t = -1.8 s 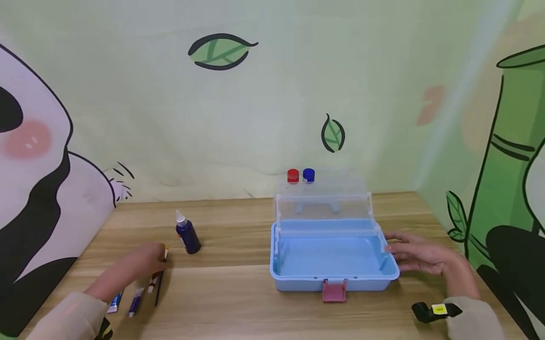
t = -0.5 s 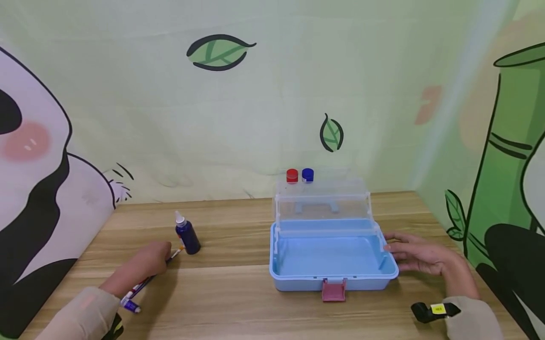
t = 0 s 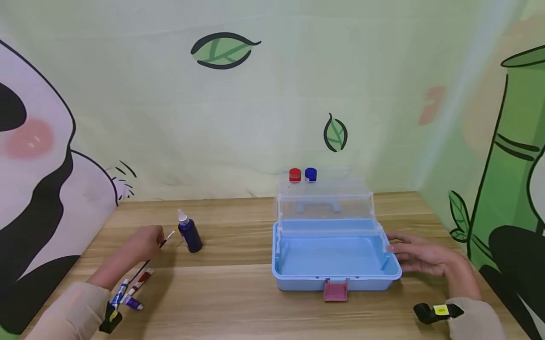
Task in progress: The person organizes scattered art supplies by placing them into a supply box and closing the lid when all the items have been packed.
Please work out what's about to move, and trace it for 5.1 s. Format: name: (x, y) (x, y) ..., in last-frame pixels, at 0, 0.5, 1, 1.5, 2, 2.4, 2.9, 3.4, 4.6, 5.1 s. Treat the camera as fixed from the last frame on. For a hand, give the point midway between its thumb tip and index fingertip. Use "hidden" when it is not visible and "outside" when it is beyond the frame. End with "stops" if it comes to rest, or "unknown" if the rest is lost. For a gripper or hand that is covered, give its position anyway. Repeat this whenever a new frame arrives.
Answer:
thin paintbrush: (152, 258) (149, 250) (141, 242) (143, 231) (150, 213) (162, 203) (175, 197) (201, 193) (252, 186) (271, 176)
left hand: (166, 242) (168, 236) (162, 227) (163, 218) (167, 205) (180, 197) (192, 193) (213, 192) (258, 186) (274, 178)

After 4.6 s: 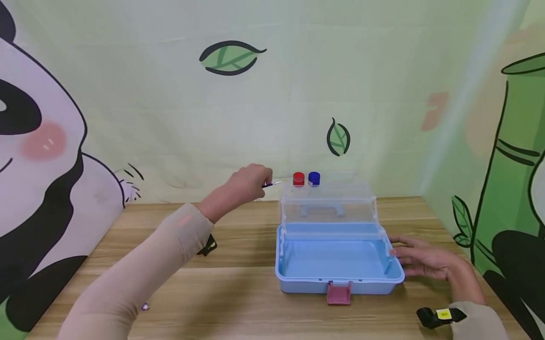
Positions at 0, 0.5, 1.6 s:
thin paintbrush: (256, 189) (275, 179) hidden
left hand: (263, 188) (278, 181) unknown

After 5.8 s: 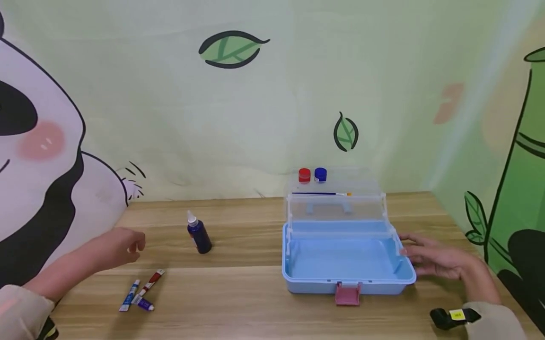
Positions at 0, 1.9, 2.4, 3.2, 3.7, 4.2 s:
blue paint tube: (129, 296) hidden (171, 278) (227, 245) (251, 227) (267, 215)

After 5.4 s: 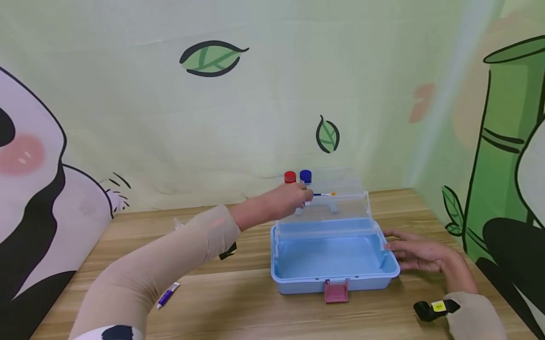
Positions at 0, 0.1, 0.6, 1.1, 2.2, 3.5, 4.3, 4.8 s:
blue paint tube: (302, 204) (303, 204) (306, 213) (308, 217) (307, 222) stops
left hand: (301, 204) (302, 204) (307, 211) (308, 217) (312, 223) (210, 254) (167, 265) (167, 266)

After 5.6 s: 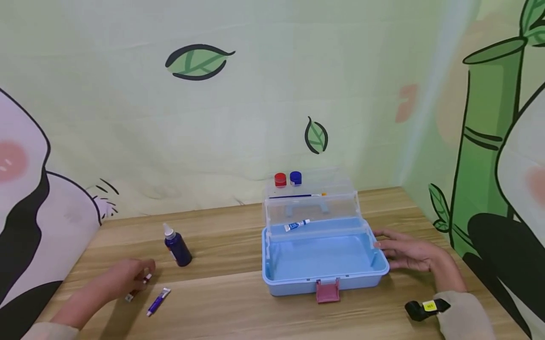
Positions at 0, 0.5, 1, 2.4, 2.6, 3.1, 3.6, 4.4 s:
red paint tube: (139, 287) (137, 284) (137, 278) (183, 254) (193, 251) (219, 241) (237, 226) (266, 210)
left hand: (157, 272) (152, 270) (153, 266) (191, 247) (199, 245) (226, 237) (244, 224) (269, 216)

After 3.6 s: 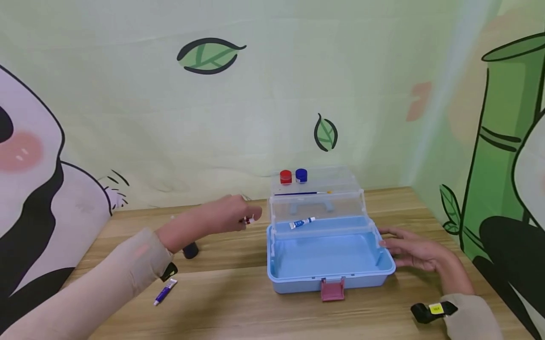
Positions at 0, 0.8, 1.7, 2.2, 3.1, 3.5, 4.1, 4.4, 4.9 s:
red paint tube: (244, 221) (272, 207) (292, 203) (304, 201) (320, 222) stops
left hand: (250, 220) (276, 212) (296, 205) (307, 204) (323, 223) (328, 213) (252, 219) (220, 240) (189, 267)

